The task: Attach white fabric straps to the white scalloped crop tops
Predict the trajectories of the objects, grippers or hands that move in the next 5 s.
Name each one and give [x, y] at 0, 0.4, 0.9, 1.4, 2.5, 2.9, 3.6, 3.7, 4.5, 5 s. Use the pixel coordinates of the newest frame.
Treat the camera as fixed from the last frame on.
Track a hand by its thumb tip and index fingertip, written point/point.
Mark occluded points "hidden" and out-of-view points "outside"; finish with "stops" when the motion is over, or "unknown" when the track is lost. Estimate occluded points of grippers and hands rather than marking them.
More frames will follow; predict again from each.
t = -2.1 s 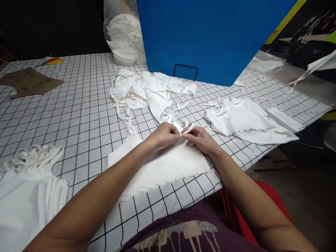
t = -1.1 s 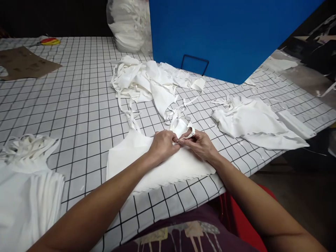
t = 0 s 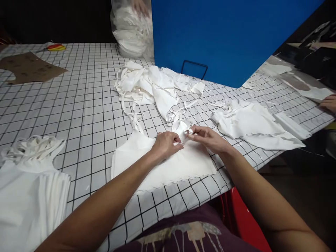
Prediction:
white scalloped crop top with straps: [165, 165] [165, 163] [166, 160] [169, 161] [155, 163] [155, 170] [162, 162] [162, 162] [163, 167] [162, 166]
left hand: [182, 146]/[180, 145] [183, 147]/[178, 139] [183, 146]/[182, 128] [186, 147]/[183, 131] [151, 152]/[152, 136] [151, 152]/[153, 136] [152, 152]/[148, 143] [152, 152]/[150, 141] [153, 152]/[153, 137] [152, 152]/[153, 144]
right hand: [188, 136]/[188, 138] [176, 99]/[181, 105] [175, 104]/[178, 108] [178, 125]/[174, 115] [125, 99]/[126, 104] [130, 154]/[107, 140] [133, 135]/[140, 132] [135, 134]/[140, 132] [159, 142]/[165, 143] [139, 148]/[145, 151]

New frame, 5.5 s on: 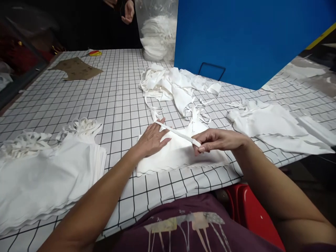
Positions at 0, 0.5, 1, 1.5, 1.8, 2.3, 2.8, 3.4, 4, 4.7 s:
left hand: [170, 139]/[172, 129] [165, 126]/[165, 125] [161, 124]/[161, 128] [159, 129]/[159, 132] [163, 136]/[162, 135] [164, 137]/[160, 138] stops
right hand: [200, 151]/[195, 157] [159, 114]/[162, 119] [163, 119]/[166, 122] [161, 128]/[162, 128] [164, 130]/[166, 131] [162, 132]/[165, 134] stops

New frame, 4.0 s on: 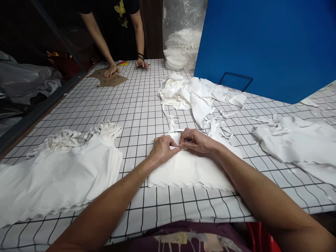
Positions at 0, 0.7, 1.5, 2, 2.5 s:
right hand: [180, 146]/[183, 148] [179, 145]/[182, 147] [181, 148]/[185, 149] [185, 149]/[187, 149] [186, 150]/[184, 153]

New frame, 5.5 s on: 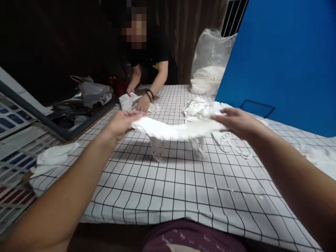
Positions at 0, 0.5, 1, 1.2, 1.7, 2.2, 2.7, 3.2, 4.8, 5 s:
white scalloped crop top with straps: [177, 131] [164, 148] [183, 169] stops
white scalloped crop top with straps: [219, 115] [219, 115] [233, 122] [261, 128] outside [298, 146] [280, 178] [330, 171] [301, 187] [275, 190]
left hand: [147, 116]/[145, 116] [139, 149]/[135, 149] [168, 141]/[167, 139] [203, 140]/[205, 124] [286, 184]/[281, 179] [248, 132]/[243, 136] [225, 160]/[224, 162] [268, 148]/[260, 150] [206, 164]/[203, 157] unknown
right hand: [207, 112]/[213, 109] [188, 150]/[188, 152] [220, 139]/[221, 142] [253, 135]/[248, 143] [308, 121]/[310, 133] outside [276, 184]/[277, 189] [322, 183]/[311, 184] outside outside

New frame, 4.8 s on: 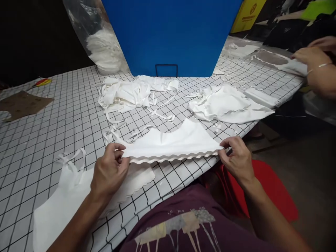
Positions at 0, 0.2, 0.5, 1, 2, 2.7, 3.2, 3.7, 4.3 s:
white scalloped crop top with straps: [172, 142] [169, 150] [168, 149] [150, 148] [158, 160] [166, 161] [146, 132] [81, 158] [101, 190]
right hand: [223, 148]/[221, 147] [219, 160]/[217, 159] [212, 162]/[217, 164] [204, 135]/[208, 140] [207, 165]/[203, 161] [202, 179]/[200, 169] unknown

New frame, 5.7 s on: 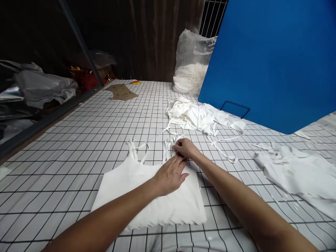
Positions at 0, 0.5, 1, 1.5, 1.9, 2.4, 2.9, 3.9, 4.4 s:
left hand: [188, 174]/[188, 163] [188, 175]/[188, 161] [185, 173]/[190, 156] [185, 175]/[191, 158] [186, 174]/[191, 160] [185, 180]/[190, 160] [186, 177]/[190, 161] [188, 173]/[190, 161] [173, 174]/[171, 171]
right hand: [172, 148]/[178, 148] [192, 113]/[192, 118] [195, 164]/[199, 169] [185, 161]/[193, 177] [182, 168]/[186, 177] [185, 177]/[183, 186] [186, 173]/[184, 188] [241, 220]/[236, 229] [184, 164]/[185, 167]

